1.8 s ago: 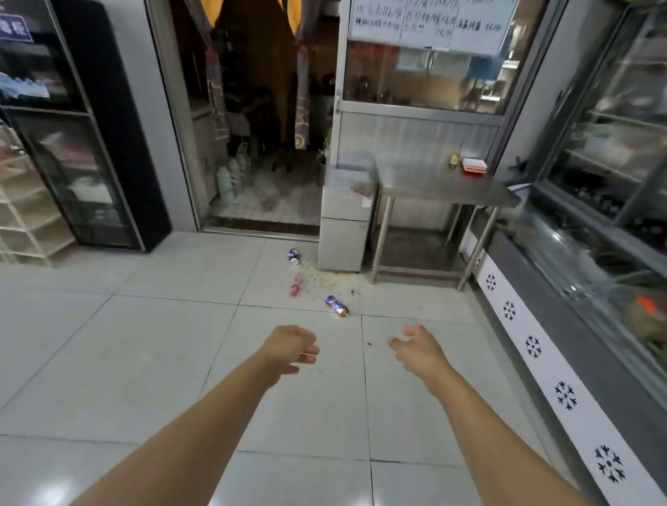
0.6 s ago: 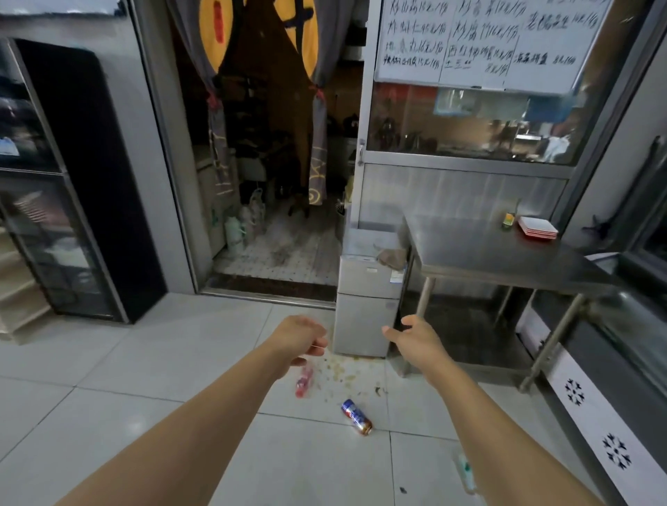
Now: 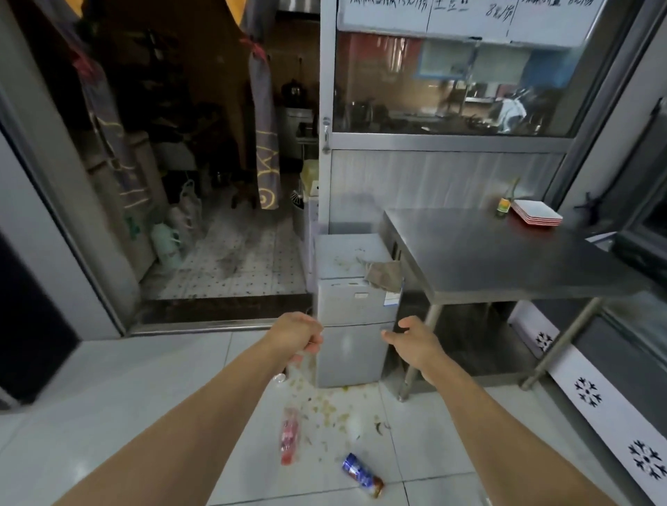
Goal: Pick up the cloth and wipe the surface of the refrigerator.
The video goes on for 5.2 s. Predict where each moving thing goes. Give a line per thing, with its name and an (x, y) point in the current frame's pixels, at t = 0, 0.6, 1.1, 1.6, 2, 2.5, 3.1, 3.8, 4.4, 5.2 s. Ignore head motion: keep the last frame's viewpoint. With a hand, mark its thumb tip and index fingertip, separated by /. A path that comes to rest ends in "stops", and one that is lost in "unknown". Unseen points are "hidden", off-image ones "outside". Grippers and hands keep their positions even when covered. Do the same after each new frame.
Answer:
gray-brown cloth: (384, 275) (384, 275) (384, 275) (383, 277) (377, 263) (345, 218) (304, 227) (344, 237) (364, 246) (376, 236)
left hand: (319, 327)/(322, 327) (335, 253)/(337, 255) (345, 250)/(346, 246) (354, 257)/(356, 255) (354, 249)/(357, 248) (333, 206)/(339, 208) (294, 224)/(298, 221) (333, 231)/(339, 230) (345, 237)/(355, 233) (349, 238)/(359, 233)
right hand: (381, 329)/(391, 324) (372, 269)/(379, 272) (377, 269)/(390, 275) (393, 276)/(407, 284) (385, 257)/(385, 254) (353, 217)/(354, 197) (309, 216)/(314, 216) (348, 235)/(357, 235) (364, 242)/(377, 243) (368, 235)/(379, 231)

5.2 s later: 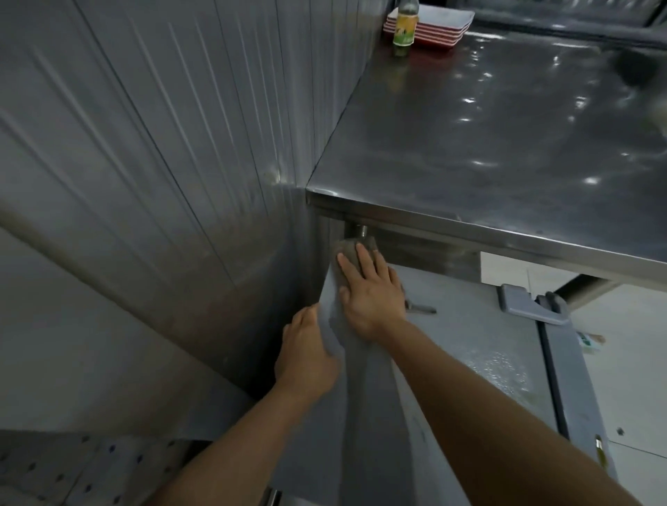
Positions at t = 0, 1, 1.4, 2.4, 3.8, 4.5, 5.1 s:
gray-brown cloth: (357, 266) (342, 321) (409, 311) (482, 293) (573, 329) (524, 292) (518, 295)
left hand: (334, 342)/(316, 300) (328, 354)/(310, 332) (358, 342)/(342, 297) (421, 348)/(427, 298) (460, 344)/(467, 302) (464, 337)/(472, 300) (458, 352)/(467, 303)
right hand: (341, 281)/(342, 249) (359, 355)/(334, 321) (411, 352)/(399, 311) (462, 310)/(481, 274) (579, 350)/(588, 319) (513, 305)/(511, 270) (506, 314)/(501, 277)

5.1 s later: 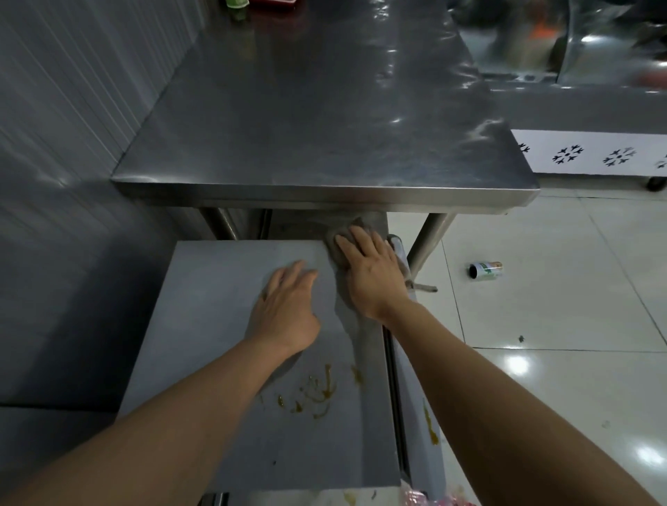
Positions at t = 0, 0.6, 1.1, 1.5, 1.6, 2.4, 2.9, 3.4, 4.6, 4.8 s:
gray-brown cloth: (354, 244) (396, 291) (397, 318) (390, 386) (384, 354) (294, 429) (250, 428) (191, 437) (104, 470) (104, 481)
left hand: (308, 311)/(313, 263) (327, 333)/(334, 288) (337, 368)/(331, 321) (314, 456)/(286, 355) (306, 479)/(282, 361) (272, 467)/(233, 361) (229, 469)/(197, 387) (157, 480)/(137, 411) outside/(58, 452) outside/(58, 449)
right hand: (344, 265)/(339, 231) (394, 322)/(395, 278) (393, 352)/(392, 305) (384, 425)/(390, 368) (378, 384)/(382, 333) (315, 480)/(277, 429) (273, 479)/(233, 437) (214, 486)/(173, 439) outside/(83, 500) outside/(85, 498)

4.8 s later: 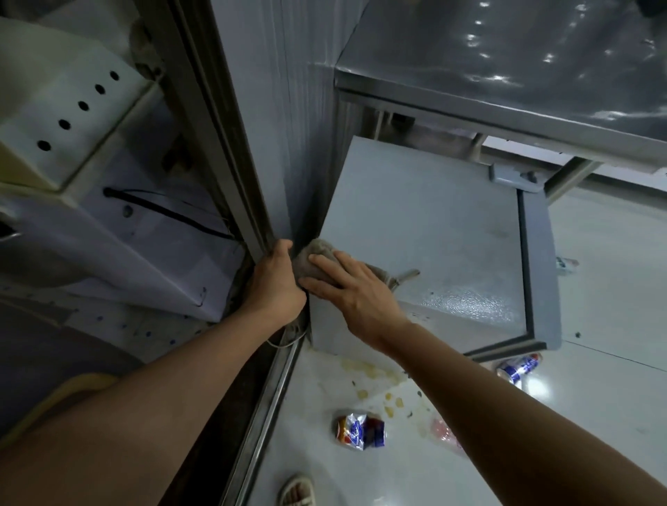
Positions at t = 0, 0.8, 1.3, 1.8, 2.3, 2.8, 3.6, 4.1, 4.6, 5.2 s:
gray-brown cloth: (323, 264) (539, 307) (530, 237) (518, 275) (542, 301) (541, 306) (547, 312) (541, 334) (496, 338) (438, 311)
left hand: (299, 284)/(290, 239) (445, 314)/(450, 282) (473, 294)/(474, 261) (473, 300)/(472, 264) (455, 327)/(467, 291) (440, 342)/(467, 296) (438, 337)/(461, 301) (456, 330)/(467, 302) (414, 317)/(420, 290) (358, 304)/(355, 277)
right hand: (341, 295)/(303, 274) (538, 346)/(534, 299) (519, 257)/(522, 226) (523, 311)/(508, 275) (526, 333)/(536, 291) (523, 347)/(535, 298) (521, 335)/(540, 308) (515, 346)/(535, 329) (473, 350)/(483, 329) (418, 325)/(419, 299)

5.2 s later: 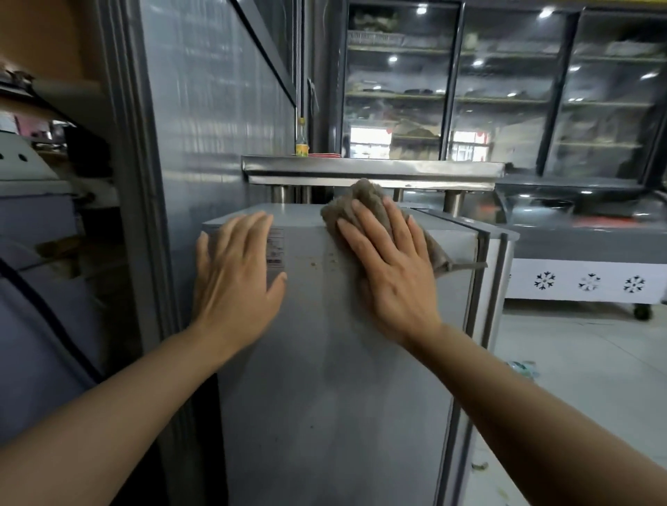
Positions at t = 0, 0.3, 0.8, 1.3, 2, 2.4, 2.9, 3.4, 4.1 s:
gray-brown cloth: (373, 219) (323, 308) (278, 303) (236, 270) (238, 348) (284, 284) (360, 312) (427, 318) (500, 251)
left hand: (281, 273)/(268, 215) (258, 290)/(243, 224) (236, 312)/(203, 246) (207, 338)/(174, 281) (204, 386)/(183, 347) (221, 377)/(219, 324) (284, 398)/(281, 327) (343, 397)/(354, 328) (401, 375)/(417, 310)
right hand: (362, 260)/(348, 216) (334, 354)/(302, 320) (292, 347)/(261, 314) (244, 318)/(213, 285) (248, 393)/(222, 370) (302, 331)/(268, 299) (391, 355)/(349, 323) (435, 369)/(415, 324) (476, 287)/(490, 243)

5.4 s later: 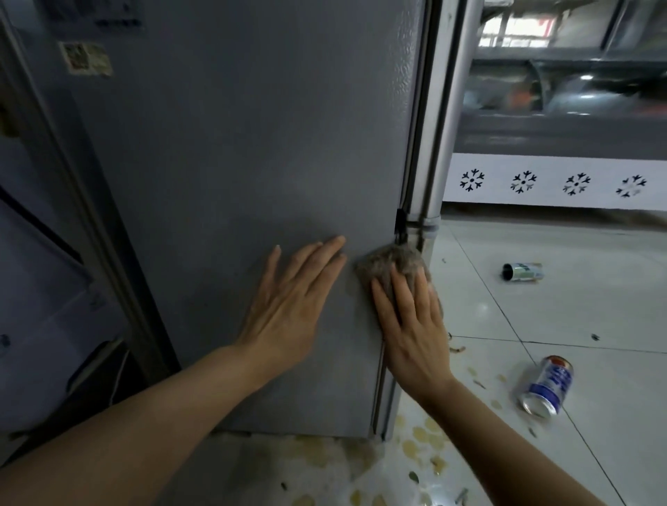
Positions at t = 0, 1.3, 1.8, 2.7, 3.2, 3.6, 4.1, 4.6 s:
gray-brown cloth: (394, 271) (204, 206) (172, 255) (219, 311) (280, 276) (301, 289) (346, 315) (369, 366)
left hand: (302, 314)/(336, 255) (171, 292)/(126, 239) (143, 325)/(157, 289) (167, 354)/(173, 326) (198, 341)/(172, 308) (199, 344)/(170, 310) (216, 345)/(170, 314) (215, 354)/(170, 318)
right hand: (379, 316)/(377, 271) (216, 247)/(185, 208) (188, 285)/(157, 261) (243, 344)/(204, 322) (301, 315)/(269, 280) (331, 313)/(302, 294) (368, 337)/(341, 318) (394, 397)/(368, 370)

